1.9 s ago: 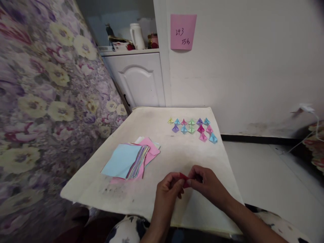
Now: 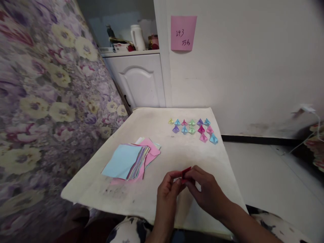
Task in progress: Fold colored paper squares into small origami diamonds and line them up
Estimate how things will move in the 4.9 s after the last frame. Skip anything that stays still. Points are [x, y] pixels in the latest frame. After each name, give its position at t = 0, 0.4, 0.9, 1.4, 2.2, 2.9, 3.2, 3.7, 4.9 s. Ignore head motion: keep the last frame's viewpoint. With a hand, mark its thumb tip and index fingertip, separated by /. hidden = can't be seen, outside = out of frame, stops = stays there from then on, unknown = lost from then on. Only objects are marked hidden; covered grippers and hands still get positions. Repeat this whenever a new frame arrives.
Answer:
left hand: [181, 179]/[183, 174] [184, 182]/[183, 173] [185, 182]/[182, 176] [186, 182]/[184, 176] [187, 181]/[187, 179] [179, 176]/[188, 183] [188, 182]/[188, 186] [187, 182]/[187, 182] [188, 182]/[186, 189]
right hand: [188, 183]/[184, 184] [189, 183]/[186, 185] [190, 183]/[184, 184] [190, 183]/[186, 179] [188, 177]/[190, 179] [191, 172]/[194, 177] [191, 172]/[193, 177] [191, 175]/[193, 178] [190, 181]/[190, 179]

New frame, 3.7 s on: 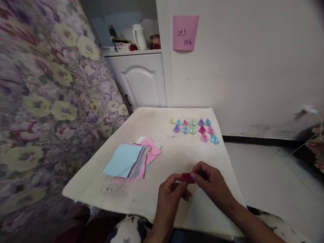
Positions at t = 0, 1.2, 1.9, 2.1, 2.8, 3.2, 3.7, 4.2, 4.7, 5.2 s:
left hand: [188, 181]/[188, 181] [189, 182]/[187, 189] [184, 180]/[187, 182] [181, 179]/[186, 182] [183, 179]/[184, 182] [189, 183]/[191, 185] [187, 182]/[185, 177] [188, 182]/[187, 181] [185, 185]/[184, 173] [188, 184]/[185, 177]
right hand: [193, 175]/[194, 178] [191, 180]/[191, 178] [190, 186]/[183, 188] [190, 186]/[182, 187] [192, 175]/[189, 169] [190, 174]/[193, 178] [189, 174]/[194, 181] [188, 176]/[192, 181] [190, 182]/[187, 183] [187, 180]/[187, 179]

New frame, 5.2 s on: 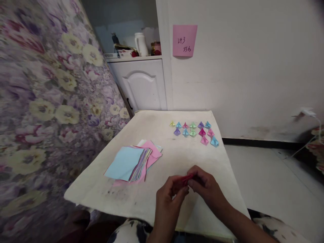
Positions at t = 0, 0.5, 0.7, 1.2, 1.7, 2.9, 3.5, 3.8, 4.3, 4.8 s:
left hand: [188, 186]/[186, 179] [185, 184]/[185, 179] [181, 181]/[183, 177] [182, 183]/[183, 181] [185, 185]/[184, 180] [185, 186]/[188, 188] [184, 185]/[186, 188] [185, 186]/[187, 188] [184, 186]/[185, 187] [184, 186]/[184, 186]
right hand: [188, 182]/[188, 182] [189, 181]/[189, 179] [188, 181]/[189, 180] [190, 183]/[187, 181] [189, 183]/[189, 183] [194, 181]/[192, 183] stops

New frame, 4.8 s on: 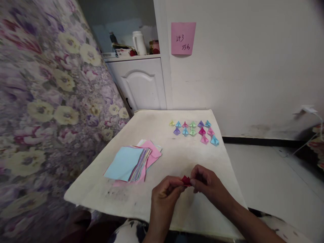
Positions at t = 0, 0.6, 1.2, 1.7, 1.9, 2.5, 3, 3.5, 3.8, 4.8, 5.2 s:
left hand: [184, 186]/[184, 186] [183, 186]/[183, 186] [182, 184]/[182, 178] [182, 186]/[186, 188] [181, 186]/[184, 187] [177, 182]/[181, 180] [180, 194]/[192, 187] [179, 197]/[193, 192] [181, 194]/[190, 195] [182, 188]/[187, 191] [182, 190]/[188, 190]
right hand: [190, 181]/[194, 182] [189, 180]/[194, 182] [192, 182]/[191, 182] [191, 184]/[189, 187] [191, 185]/[189, 188] [190, 183]/[190, 183] stops

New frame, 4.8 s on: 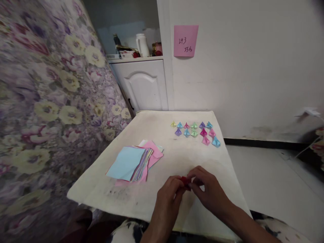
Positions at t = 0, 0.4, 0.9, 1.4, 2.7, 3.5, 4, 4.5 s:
left hand: [183, 188]/[188, 191] [184, 190]/[190, 190] [184, 189]/[190, 188] [184, 188]/[189, 188] [182, 189]/[187, 193] [181, 189]/[185, 193] [181, 190]/[187, 191] [181, 189]/[190, 185]
right hand: [193, 184]/[188, 184] [193, 182]/[190, 185] [193, 182]/[190, 185] [192, 182]/[188, 186] [192, 185]/[189, 191] [191, 186]/[188, 183] [196, 186]/[190, 183] [196, 183]/[191, 181]

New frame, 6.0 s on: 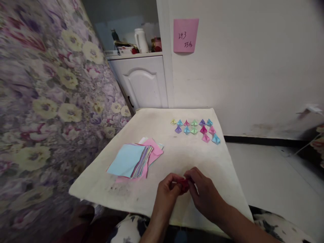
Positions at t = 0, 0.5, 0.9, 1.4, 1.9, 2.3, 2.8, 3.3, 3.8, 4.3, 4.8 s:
left hand: [184, 185]/[185, 182] [183, 183]/[185, 180] [184, 185]/[184, 184] [184, 184]/[184, 184] [185, 186]/[185, 186] [186, 187]/[187, 187] [178, 184]/[183, 179] [181, 192]/[187, 192] stops
right hand: [191, 183]/[185, 183] [191, 183]/[186, 183] [191, 185]/[185, 184] [190, 193]/[184, 189] [190, 185]/[186, 188] [192, 186]/[187, 183] [195, 186]/[189, 183] [194, 185]/[190, 184] [194, 187]/[189, 181] [190, 190]/[188, 192] [193, 187]/[192, 190]

